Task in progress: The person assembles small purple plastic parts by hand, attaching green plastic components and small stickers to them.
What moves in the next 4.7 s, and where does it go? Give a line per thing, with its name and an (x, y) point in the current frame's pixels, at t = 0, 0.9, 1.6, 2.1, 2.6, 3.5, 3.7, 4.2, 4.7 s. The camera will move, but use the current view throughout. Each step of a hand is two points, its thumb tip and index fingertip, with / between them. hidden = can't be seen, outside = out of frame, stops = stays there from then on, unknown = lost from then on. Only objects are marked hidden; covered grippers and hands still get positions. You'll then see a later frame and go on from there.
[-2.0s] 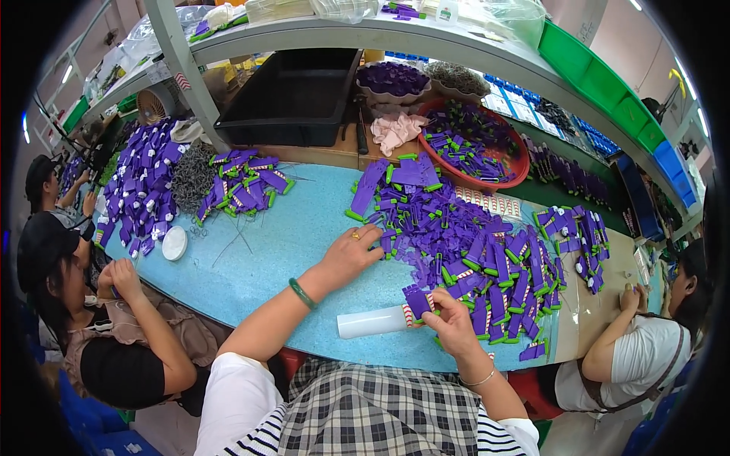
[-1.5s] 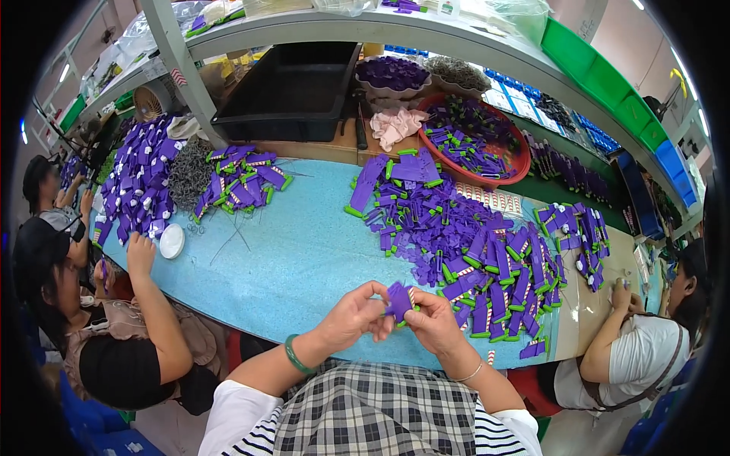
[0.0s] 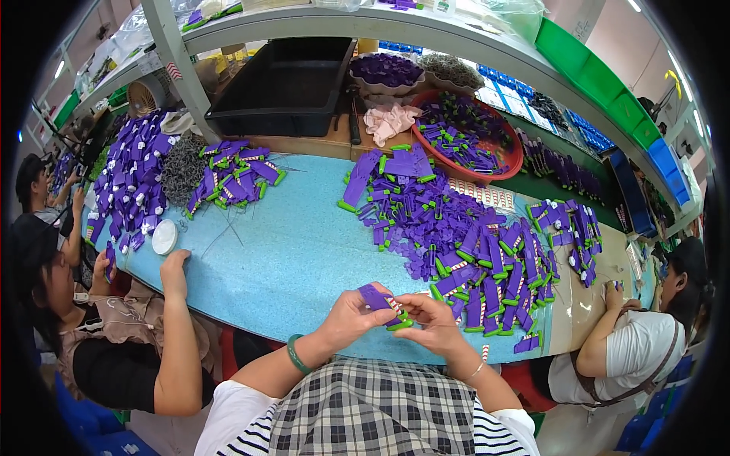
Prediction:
purple plastic body with green end: (383, 307) (307, 269) (397, 305) (456, 286) (455, 280) stops
purple plastic body with green end: (355, 188) (355, 188) (355, 188) (355, 188) (362, 197) (364, 295) stops
red and white striped sticker: hidden (402, 307) (402, 307) (402, 307) (394, 313) (381, 323) (388, 319) (383, 324) (388, 300)
small purple plastic clip: hidden (415, 268) (408, 299) hidden hidden hidden hidden hidden hidden
left hand: (395, 315)/(396, 308) (310, 262)/(319, 258) (401, 314)/(398, 311) (403, 256)/(396, 246) (352, 209)/(347, 196) (369, 304)/(375, 294) (378, 312)/(382, 305) (378, 308)/(381, 306) (383, 304)/(385, 306)
right hand: (398, 327)/(398, 298) (421, 268)/(423, 264) (402, 302)/(409, 302) (472, 263)/(473, 264) (397, 316)/(396, 300) (386, 314)/(388, 307) (392, 312)/(396, 307) (389, 314)/(390, 308) (399, 302)/(402, 290)

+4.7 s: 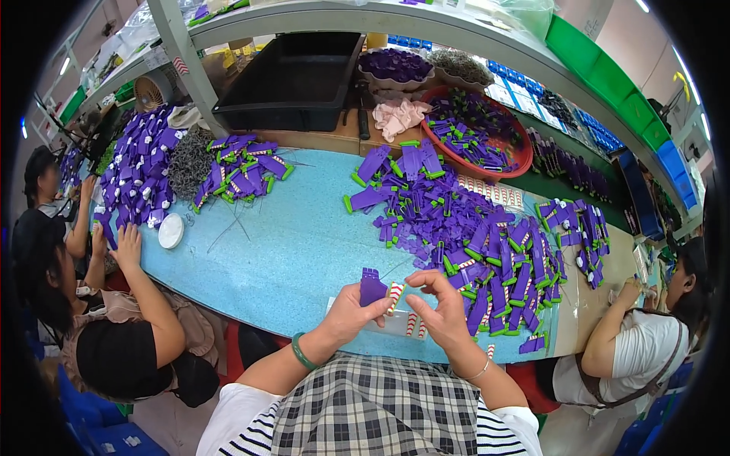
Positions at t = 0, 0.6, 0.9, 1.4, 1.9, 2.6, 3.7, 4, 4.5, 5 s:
purple plastic body with green end: (372, 291) (384, 288) (384, 290) (385, 298) (398, 313) (394, 310) (403, 301) (425, 290) (433, 285) (411, 290)
red and white striped sticker: (395, 296) (402, 293) (401, 296) (403, 303) (390, 316) hidden (415, 305) (434, 293) (441, 283) hidden
small purple insert with green tip: hidden hidden hidden hidden hidden hidden hidden hidden (392, 229) (390, 280)
left hand: (390, 301)/(392, 303) (386, 302)/(398, 280) (386, 306)/(398, 283) (399, 313)/(405, 298) (401, 304)/(403, 327) (385, 319)/(385, 321) (403, 302)/(397, 298) (417, 291)/(412, 288) (383, 243)/(392, 238) (385, 289)/(390, 278)
right hand: (406, 299)/(410, 287) (398, 301)/(404, 300) (396, 304)/(403, 302) (401, 306)/(411, 308) (386, 319)/(386, 305) (402, 293)/(401, 302) (411, 320)/(409, 296) (418, 304)/(425, 283) (430, 302)/(436, 269) (418, 304)/(419, 282)

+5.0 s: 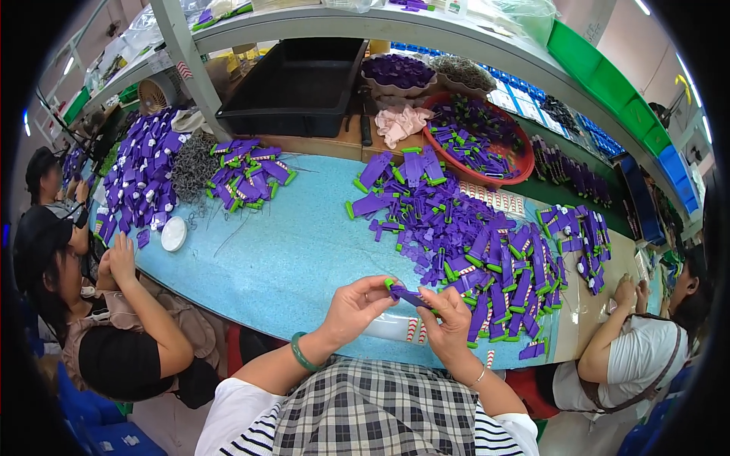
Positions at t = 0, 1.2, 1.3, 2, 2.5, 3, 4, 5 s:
purple plastic body with green end: (412, 298) (375, 319) (353, 295) (382, 292) (398, 312) (409, 313) hidden hidden
purple plastic body with green end: (368, 204) (368, 204) (368, 204) (368, 204) (368, 204) (368, 204) (384, 301) (390, 295)
white sticker backing strip: (382, 326) (382, 326) (382, 326) (382, 326) (382, 326) (382, 326) (363, 320) (357, 316)
red and white striped sticker: (411, 329) (411, 329) (411, 329) (411, 329) (411, 329) (411, 329) (397, 330) (406, 299)
small purple plastic clip: hidden hidden (425, 280) (407, 303) (409, 306) hidden hidden hidden
left hand: (386, 295)/(391, 284) (378, 330)/(376, 326) (359, 303)/(357, 301) (401, 299)/(396, 292) (405, 317)/(400, 314) (419, 316)/(418, 316) (389, 313)/(394, 302) (390, 306)/(401, 285)
right hand: (419, 311)/(420, 289) (416, 315)/(420, 311) (434, 288)/(432, 286) (413, 307)/(413, 295) (409, 310)/(415, 307) (417, 303)/(423, 302) (402, 321)/(404, 318) (402, 308)/(408, 306)

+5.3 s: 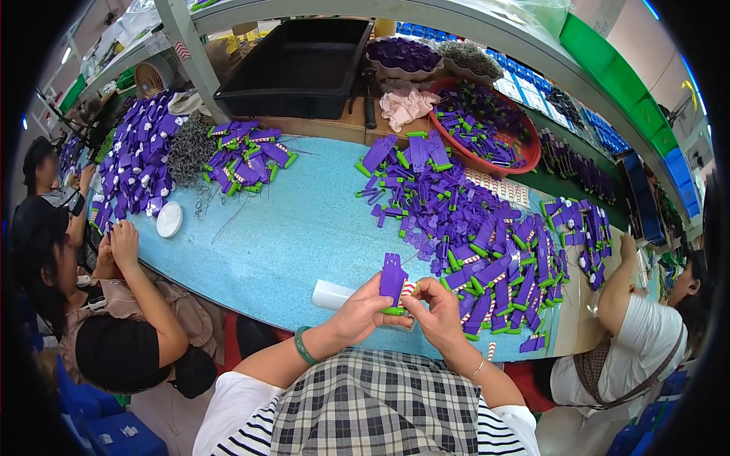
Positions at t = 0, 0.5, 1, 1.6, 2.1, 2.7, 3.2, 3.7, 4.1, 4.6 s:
purple plastic body with green end: (392, 284) (395, 286) (395, 292) (400, 300) (428, 306) (405, 315) (406, 326) (446, 277) (444, 273) (417, 301)
red and white striped sticker: (407, 291) (409, 294) (410, 296) hidden hidden hidden hidden (453, 279) (453, 275) (429, 300)
small purple insert with green tip: hidden hidden hidden hidden hidden hidden hidden hidden (402, 243) (390, 295)
left hand: (392, 300)/(405, 274) (392, 309)/(407, 274) (406, 309)/(412, 291) (388, 296)/(402, 300) (397, 291)/(399, 313) (388, 319)/(393, 322) (384, 328)/(390, 330) (408, 249)/(407, 243) (399, 245)/(401, 238) (385, 298)/(390, 289)
right hand: (403, 298)/(410, 298) (405, 302)/(413, 299) (407, 302)/(416, 304) (387, 310)/(395, 273) (387, 285)/(379, 285) (409, 300)/(411, 304) (397, 314)/(398, 333) (434, 291)/(436, 280) (438, 291)/(444, 266) (428, 313)/(421, 293)

